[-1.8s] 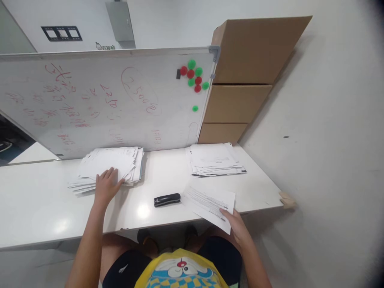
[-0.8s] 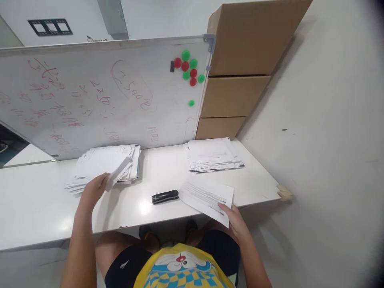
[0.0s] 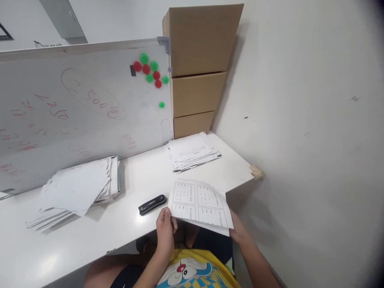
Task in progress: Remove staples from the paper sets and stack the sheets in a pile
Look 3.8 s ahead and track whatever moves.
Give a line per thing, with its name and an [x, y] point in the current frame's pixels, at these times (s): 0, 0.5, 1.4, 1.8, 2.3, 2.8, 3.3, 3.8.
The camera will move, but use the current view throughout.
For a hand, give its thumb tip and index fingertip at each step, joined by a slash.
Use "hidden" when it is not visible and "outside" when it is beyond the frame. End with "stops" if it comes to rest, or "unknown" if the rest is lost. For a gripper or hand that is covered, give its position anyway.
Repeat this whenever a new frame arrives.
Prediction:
paper set with printed tables and text: [200, 206] [207, 194] [206, 193] [203, 188] [192, 207] [194, 208] [194, 207] [205, 163]
left hand: [169, 207]/[172, 217] [185, 208]/[174, 190] [184, 193]/[183, 187] [183, 198]/[181, 192] [159, 207]/[158, 196] [159, 204]/[159, 196] [157, 204]/[163, 196] [156, 205]/[158, 199]
right hand: [221, 202]/[211, 201] [224, 196]/[223, 192] [223, 188]/[224, 185] [222, 189]/[222, 187] [207, 196]/[206, 194] [207, 197]/[207, 195] [205, 195]/[205, 194] [218, 155]/[217, 154]

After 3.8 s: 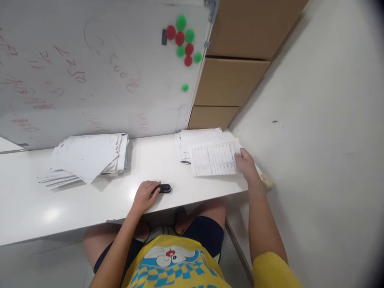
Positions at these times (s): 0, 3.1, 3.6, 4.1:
paper set with printed tables and text: [215, 158] [203, 142] stops
blank white paper set: hidden [102, 161] [123, 173] [159, 194]
left hand: [158, 188]/[161, 183] [87, 171]/[90, 170] unknown

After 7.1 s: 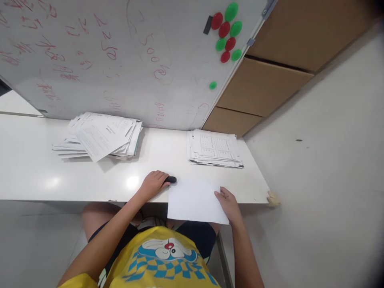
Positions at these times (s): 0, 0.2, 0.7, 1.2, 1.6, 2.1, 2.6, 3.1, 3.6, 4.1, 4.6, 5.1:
blank white paper set: [197, 201] [192, 203] [213, 173] [210, 149] [215, 147] stops
text paper set with black smudges: [102, 138] [102, 138] [102, 138] [102, 138] [93, 139] [180, 180] [201, 210] [211, 213] [206, 207] [216, 191] [225, 178] [227, 185]
paper set with four printed grids: hidden hidden hidden hidden hidden [83, 135] [92, 132] [190, 194] [198, 182] [100, 91] [98, 126] [100, 129]
left hand: [169, 184]/[168, 178] [169, 183]/[168, 178] [166, 180]/[167, 174] [149, 171]/[152, 161] [89, 160]/[100, 150] [148, 184]/[157, 174] [101, 146]/[105, 142] [200, 211]/[203, 209] [184, 177]/[186, 186] [127, 125]/[123, 113] [136, 148]/[137, 131] [205, 180]/[209, 175]
right hand: [213, 193]/[212, 192] [211, 192]/[209, 192] [234, 166]/[232, 166] [215, 150]/[225, 142] [215, 203]/[217, 196] [187, 189]/[190, 178] [214, 204]/[215, 200] [220, 198]/[213, 196] [216, 202]/[212, 198] unknown

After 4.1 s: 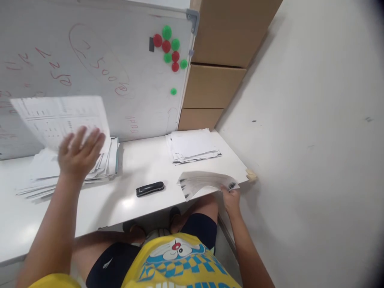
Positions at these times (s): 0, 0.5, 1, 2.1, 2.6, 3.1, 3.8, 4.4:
text paper set with black smudges: [204, 187] [209, 171] [211, 178] [190, 192] [190, 193] [183, 197] [190, 189] [195, 144]
paper set with four printed grids: [63, 122] [69, 157] [73, 159] stops
left hand: [100, 149]/[94, 138] [116, 168]/[113, 151] [190, 180]/[192, 173] [156, 193]/[158, 180] [156, 191]/[156, 184] [155, 192]/[159, 184] [153, 191]/[157, 182] [111, 175]/[105, 168]

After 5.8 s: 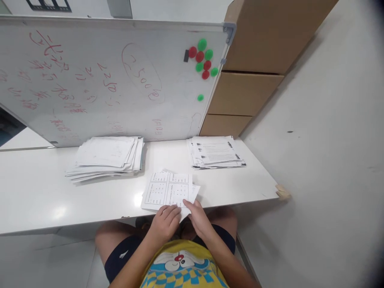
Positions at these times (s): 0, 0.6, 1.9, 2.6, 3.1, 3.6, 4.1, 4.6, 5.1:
black stapler: [169, 187] [169, 187] [169, 187] [174, 187] [173, 184] [175, 183] [177, 183] [176, 183] [170, 186]
paper set with four printed grids: [167, 192] [186, 196] [203, 191] [206, 196] [207, 200] [201, 199] [201, 199] [219, 147] [218, 147]
left hand: [178, 220]/[184, 217] [162, 191]/[160, 182] [182, 198]/[182, 195] [174, 188]/[178, 181] [174, 186]/[177, 178] [177, 185]/[178, 179] [177, 185]/[180, 179] [176, 185]/[178, 179] [158, 176]/[159, 169]
right hand: [183, 199]/[181, 194] [207, 197]/[202, 192] [224, 192]/[220, 187] [224, 198]/[221, 193] [224, 199]/[220, 193] [220, 198]/[214, 192] [221, 196]/[215, 190] [236, 148]/[231, 143] [228, 177]/[238, 168]

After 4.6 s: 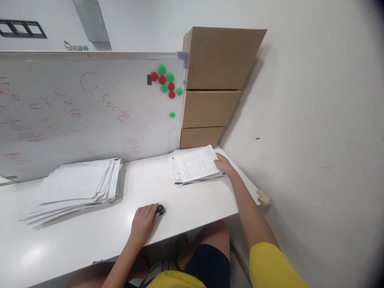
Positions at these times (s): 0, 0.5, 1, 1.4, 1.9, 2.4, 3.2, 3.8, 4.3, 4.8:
black stapler: [157, 210] [150, 216] [150, 216] [150, 216] [150, 216] [150, 216] [150, 216] [155, 213] stops
white paper set with faint markings: [73, 182] [73, 182] [73, 185] [75, 188] [133, 202] [191, 225] [205, 228] [193, 219] [192, 221] [185, 230]
left hand: [157, 213]/[159, 205] [136, 206]/[138, 197] [99, 193]/[94, 192] [93, 202]/[94, 198] [139, 236]/[144, 228] [168, 227]/[157, 206] [182, 237]/[186, 227] [161, 215]/[161, 202] [157, 215]/[161, 204] [157, 217]/[162, 205]
right hand: [215, 162]/[211, 157] [212, 193]/[221, 183] [209, 212]/[214, 201] [209, 213]/[214, 202] [175, 242]/[181, 216] unknown

